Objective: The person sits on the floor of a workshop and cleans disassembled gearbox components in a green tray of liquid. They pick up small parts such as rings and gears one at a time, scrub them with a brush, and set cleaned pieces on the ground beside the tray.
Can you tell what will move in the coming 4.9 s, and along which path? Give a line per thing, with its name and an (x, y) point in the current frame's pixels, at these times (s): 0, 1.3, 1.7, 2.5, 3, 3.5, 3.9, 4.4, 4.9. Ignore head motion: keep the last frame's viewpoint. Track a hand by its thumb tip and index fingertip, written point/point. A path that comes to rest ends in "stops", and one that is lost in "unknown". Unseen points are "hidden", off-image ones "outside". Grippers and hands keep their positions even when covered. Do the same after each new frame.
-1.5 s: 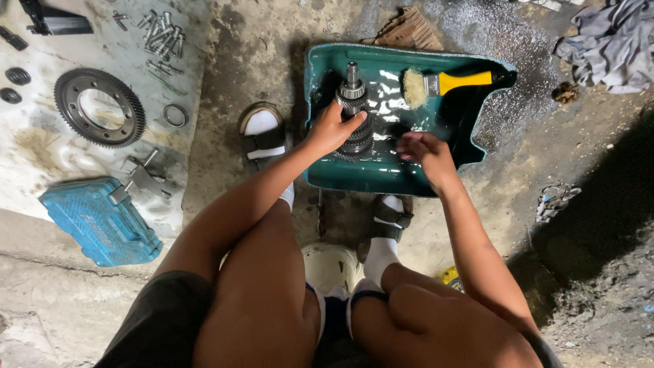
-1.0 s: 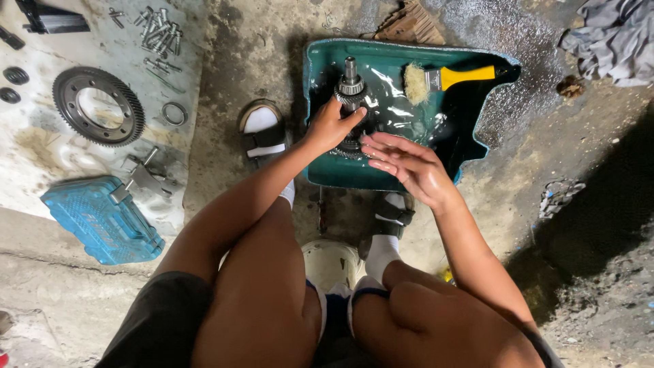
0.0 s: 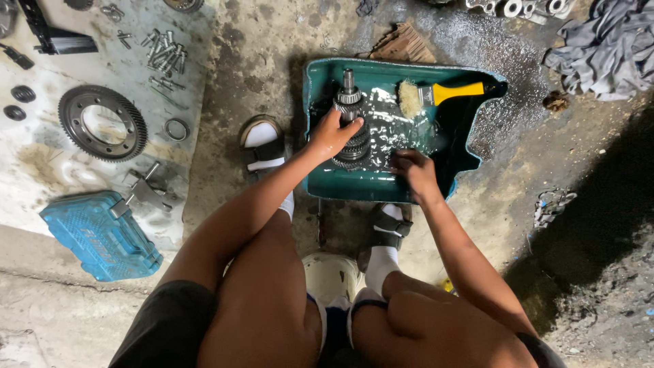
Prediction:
steel gear shaft: (350, 120) (355, 125) (353, 125) (356, 125) (372, 123) (365, 125) (352, 124) (360, 119) (369, 131)
yellow-handled paintbrush: (440, 94) (440, 94) (440, 94) (440, 94) (440, 94) (440, 94) (438, 92) (387, 182) (407, 167)
left hand: (361, 122)/(353, 108) (365, 136)/(347, 117) (360, 140)/(344, 112) (363, 141)/(346, 116) (357, 144)/(360, 121) (382, 152)/(353, 115) (366, 151)/(341, 121) (362, 157)/(349, 122) (360, 165)/(368, 119)
right hand: (401, 157)/(398, 148) (411, 152)/(404, 145) (397, 168)/(386, 157) (410, 146)/(405, 140) (366, 166)/(398, 127) (388, 160)/(389, 148) (434, 76)/(436, 77) (388, 197)/(382, 169) (393, 162)/(396, 149)

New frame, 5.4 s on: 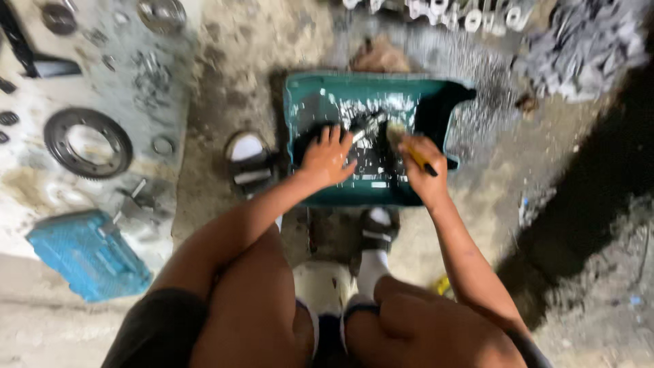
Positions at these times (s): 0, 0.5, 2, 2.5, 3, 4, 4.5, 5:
steel gear shaft: (349, 139) (345, 144) (345, 130) (345, 143) (344, 155) (345, 138) (346, 147) (341, 141)
yellow-handled paintbrush: (411, 150) (392, 152) (389, 173) (407, 148) (399, 154) (386, 177) (402, 153) (398, 145)
left hand: (352, 165)/(346, 137) (346, 169)/(348, 134) (350, 161)/(356, 116) (350, 167)/(358, 129) (344, 177)/(352, 142) (338, 170)/(341, 130) (338, 171)/(346, 127) (346, 165)/(340, 127)
right hand: (397, 147)/(399, 136) (390, 148)/(391, 137) (380, 169)/(378, 162) (396, 146)/(397, 135) (396, 147)/(396, 137) (383, 181)/(383, 162) (396, 159)/(395, 136) (391, 140)/(392, 129)

